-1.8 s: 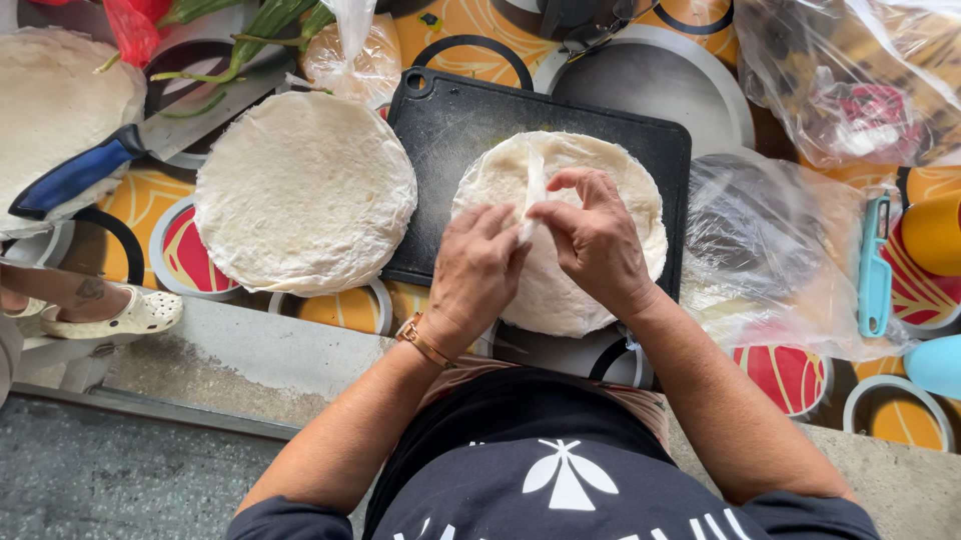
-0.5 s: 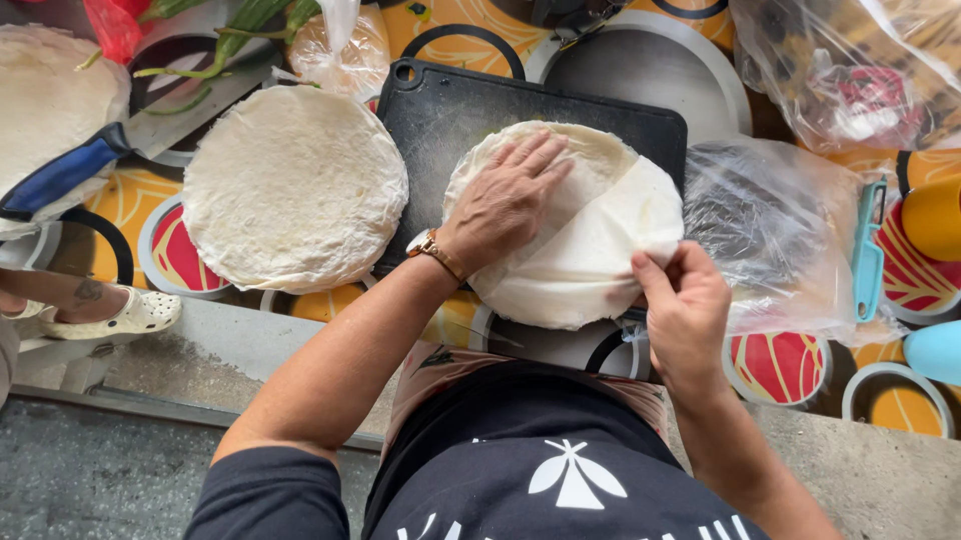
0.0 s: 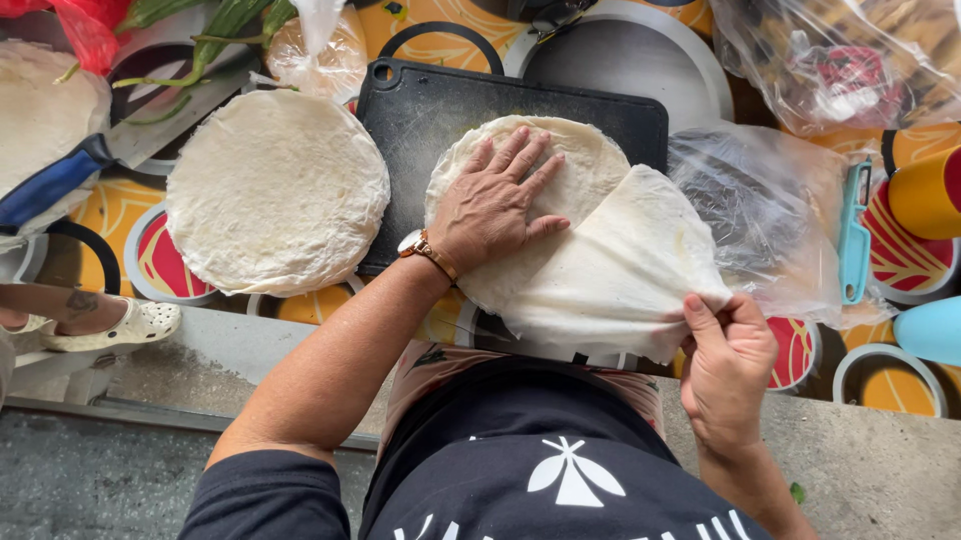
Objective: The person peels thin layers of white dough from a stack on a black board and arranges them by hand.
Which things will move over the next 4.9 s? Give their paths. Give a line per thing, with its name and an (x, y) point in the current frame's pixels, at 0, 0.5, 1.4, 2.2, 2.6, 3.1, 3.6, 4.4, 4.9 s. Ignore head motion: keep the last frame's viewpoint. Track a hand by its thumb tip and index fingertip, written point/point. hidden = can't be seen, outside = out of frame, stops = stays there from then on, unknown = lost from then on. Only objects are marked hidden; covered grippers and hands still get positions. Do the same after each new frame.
thin white dough sheet: (623, 270) (646, 300) (729, 381) (945, 74) (756, 208) (892, 105) (764, 211) stops
light blue peeler: (854, 233) (854, 233) (854, 233) (854, 233) (854, 233) (854, 233) (854, 233) (894, 233) (871, 232)
left hand: (570, 225)/(559, 153) (574, 250)/(558, 155) (716, 403)/(783, 291) (874, 17)/(842, 33) (714, 255)/(705, 255) (848, 59)/(848, 50) (722, 262)/(708, 256) (802, 337)/(830, 252) (755, 292)/(754, 283)
right hand: (696, 299)/(698, 300) (745, 334)/(749, 332) (792, 414)/(771, 390) outside (830, 299)/(833, 276) outside (851, 297)/(839, 286) (894, 295)/(901, 271) (815, 314)/(821, 306)

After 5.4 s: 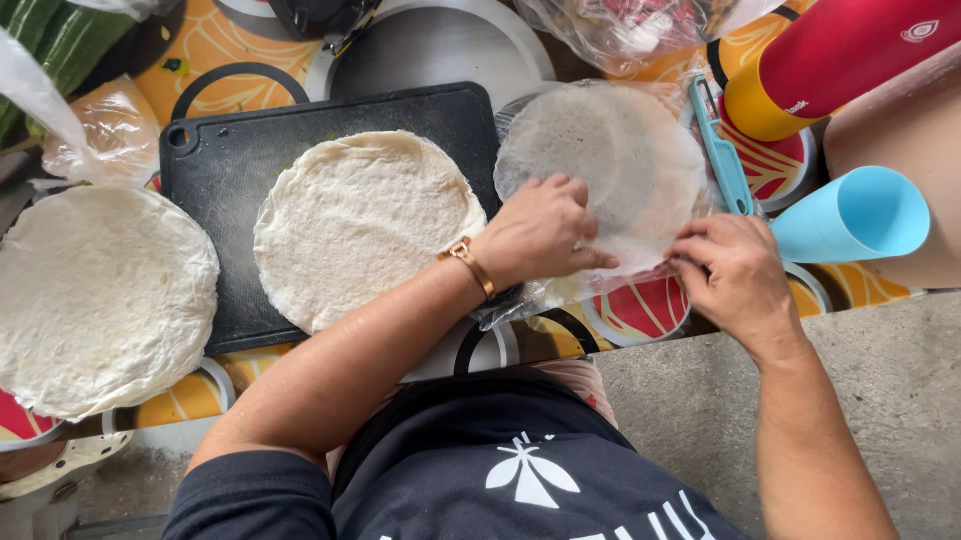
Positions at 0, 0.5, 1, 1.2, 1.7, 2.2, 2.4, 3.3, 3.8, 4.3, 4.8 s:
thin white dough sheet: (601, 175) (583, 177) (517, 198) stops
thin white dough sheet: (369, 233) (369, 233) (369, 233) (369, 233) (346, 231) (349, 234) (349, 237) (348, 233) (324, 242) stops
left hand: (614, 274)/(584, 244) (600, 293)/(596, 231) (304, 354)/(280, 331) (311, 373)/(298, 367) (327, 358)/(340, 344) (334, 344)/(348, 351) (331, 346)/(346, 350) (330, 342)/(346, 346) (298, 350)/(296, 334) (294, 357)/(289, 339) (354, 357)/(348, 340)
right hand: (673, 264)/(675, 253) (631, 220)/(646, 179) (461, 317)/(462, 296) (385, 343)/(378, 324) (374, 323)/(367, 314) (349, 354)/(349, 337) (339, 357)/(337, 339) (370, 341)/(359, 326) (358, 347)/(337, 331) (397, 319)/(392, 306) (390, 321)/(385, 316)

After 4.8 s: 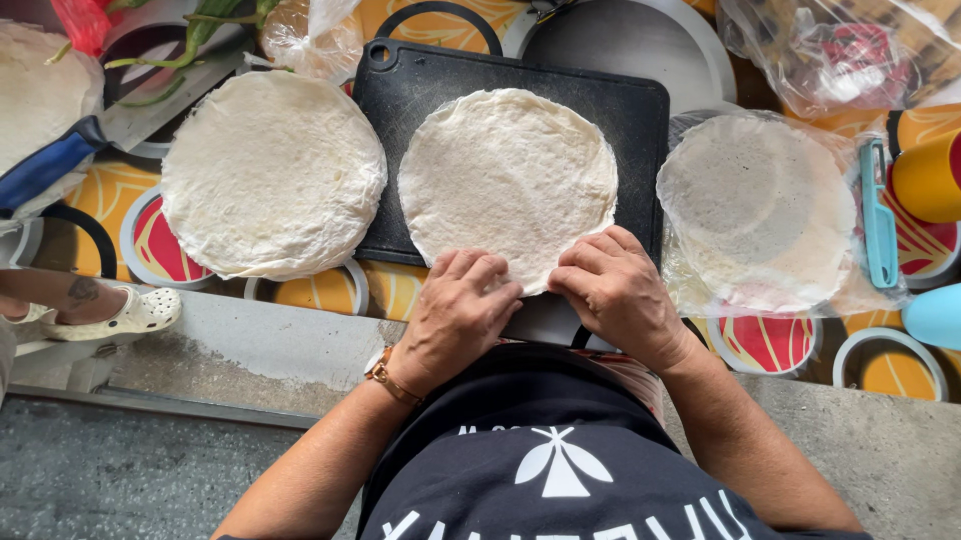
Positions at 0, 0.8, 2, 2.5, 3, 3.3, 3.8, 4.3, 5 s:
thin white dough sheet: (508, 192) (509, 190) (508, 190) (513, 177) (509, 171) (509, 154) (484, 144) (421, 138) (393, 73)
left hand: (514, 307)/(516, 290) (522, 277)/(516, 274) (487, 276)/(481, 253) (486, 227)/(470, 216) (444, 201)/(438, 203) (447, 164)/(425, 177) (447, 186)/(434, 178) (433, 174)/(426, 168) (339, 103)/(366, 140)
right hand: (557, 288)/(557, 281) (541, 290)/(544, 270) (550, 251)/(543, 234) (581, 224)/(570, 213) (567, 231)/(570, 186) (582, 149)/(589, 155) (529, 88)/(527, 77) (382, 66)/(388, 66) outside

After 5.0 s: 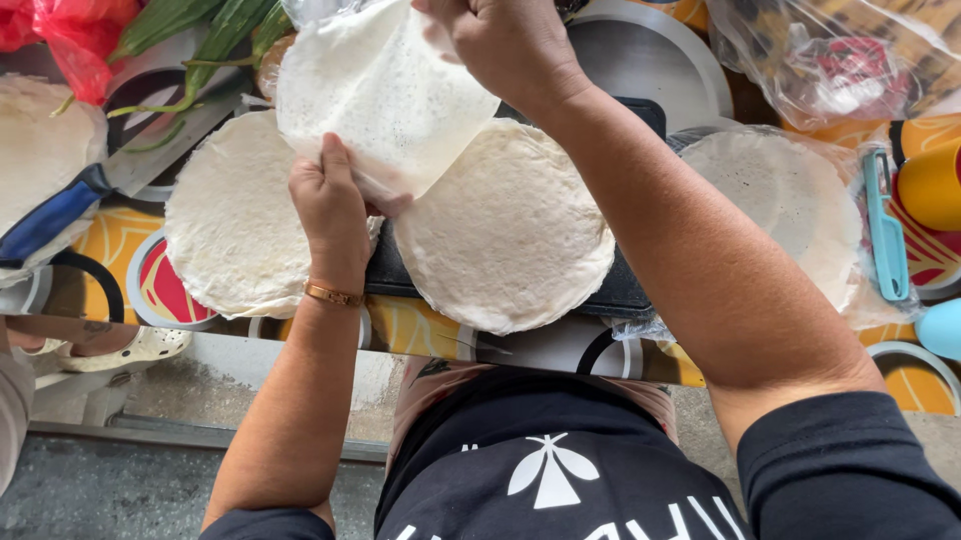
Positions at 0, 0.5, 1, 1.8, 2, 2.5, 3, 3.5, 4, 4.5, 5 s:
thin white dough sheet: (386, 99) (437, 93) (571, 49) (786, 225) (780, 239) (763, 224) stops
left hand: (333, 132)/(361, 165) (374, 79)/(361, 99) outside (693, 247)/(699, 254) (685, 251)/(686, 256) (673, 242)/(700, 234) (424, 285)/(413, 268) (457, 319)/(448, 297) (508, 310)/(504, 301) (507, 306)/(502, 291) (498, 263)/(487, 268)
right hand: outside/(424, 1) outside outside (870, 311)/(860, 289) (857, 323)/(851, 303) (863, 339)/(847, 296) (548, 330)/(552, 311) (531, 315)/(520, 304) (519, 297)/(521, 290) (532, 297)/(526, 283) (555, 266)/(538, 238)

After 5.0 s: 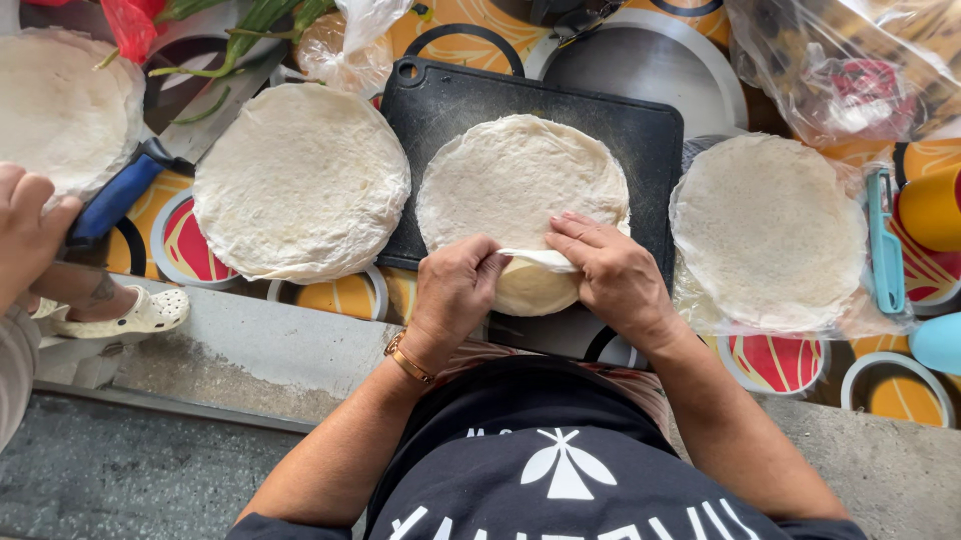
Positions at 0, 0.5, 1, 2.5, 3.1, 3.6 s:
thin white dough sheet: (522, 202) (520, 201) (532, 207) (554, 195) (551, 178) (546, 193)
left hand: (509, 256)/(498, 260) (493, 260)/(498, 250) (442, 214)/(470, 195) (524, 203)/(538, 184) (498, 172)/(496, 160) (485, 159)/(491, 152)
right hand: (565, 262)/(550, 233) (555, 221)/(542, 214) (578, 270)/(572, 226) (596, 253)/(580, 243) (615, 194)/(612, 190) (590, 208)/(593, 188)

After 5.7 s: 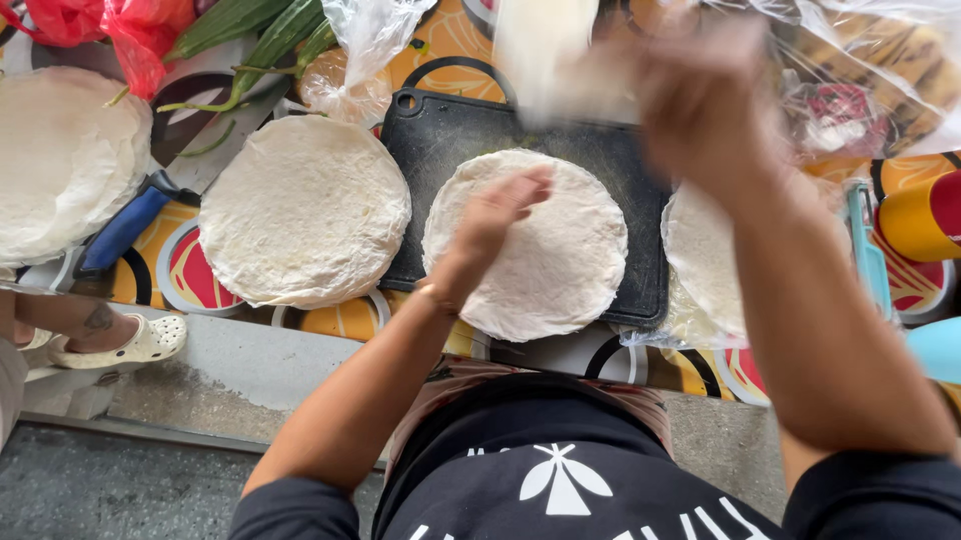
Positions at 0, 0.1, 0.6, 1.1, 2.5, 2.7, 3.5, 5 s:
thin white dough sheet: (544, 52) (536, 206) (531, 246) (533, 252) (548, 251) (547, 256) (528, 268) (527, 264)
left hand: (531, 189)/(550, 173) (407, 186)/(461, 183) (456, 278)/(437, 228) (463, 288)/(437, 236) (448, 289)/(433, 260) (463, 278)/(447, 266) (446, 317)/(431, 283) (447, 321)/(434, 287)
right hand: (609, 118)/(566, 114) (566, 248)/(547, 245) (606, 306)/(589, 288) (608, 306)/(603, 295) (620, 321)/(618, 310) (617, 324)/(615, 314) (614, 305)/(622, 282) (607, 322)/(618, 291)

